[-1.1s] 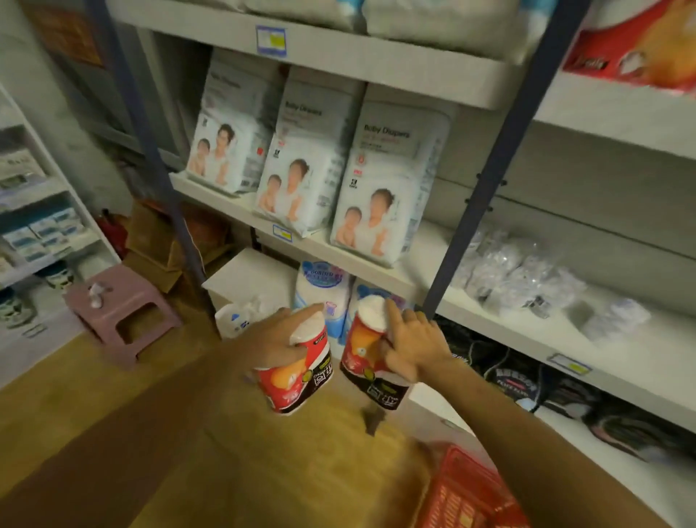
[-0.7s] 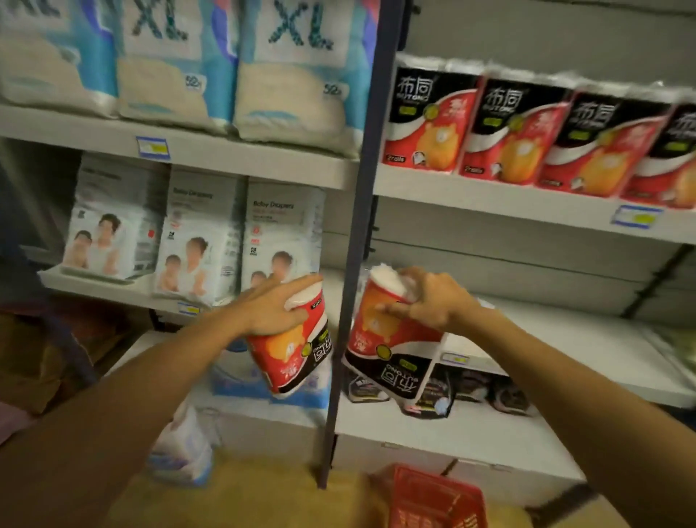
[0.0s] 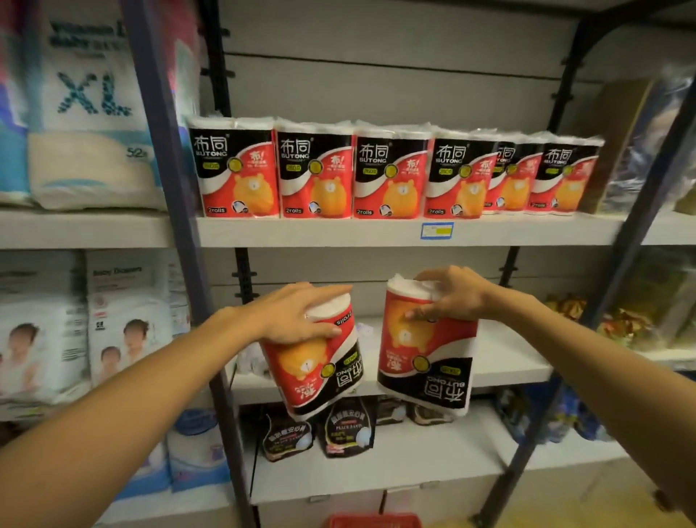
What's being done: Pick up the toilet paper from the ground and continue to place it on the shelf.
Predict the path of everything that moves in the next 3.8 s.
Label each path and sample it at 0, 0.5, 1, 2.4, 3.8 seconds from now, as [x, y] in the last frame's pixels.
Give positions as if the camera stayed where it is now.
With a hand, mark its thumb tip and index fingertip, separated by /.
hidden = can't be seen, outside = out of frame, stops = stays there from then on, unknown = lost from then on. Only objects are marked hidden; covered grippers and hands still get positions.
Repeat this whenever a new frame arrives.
red and black toilet paper pack: [315, 359] [402, 334] [442, 297] [501, 264] [539, 211]
red and black toilet paper pack: [427, 346] [504, 315] [523, 241] [586, 152] [540, 168]
left hand: [340, 326]/[349, 280] [415, 303]/[419, 269] [451, 273]/[445, 243] [502, 235]/[498, 211] [525, 179]/[514, 164]
right hand: [407, 311]/[415, 279] [493, 287]/[488, 270] [557, 219]/[557, 222] [578, 165]/[588, 163] [563, 190]/[545, 192]

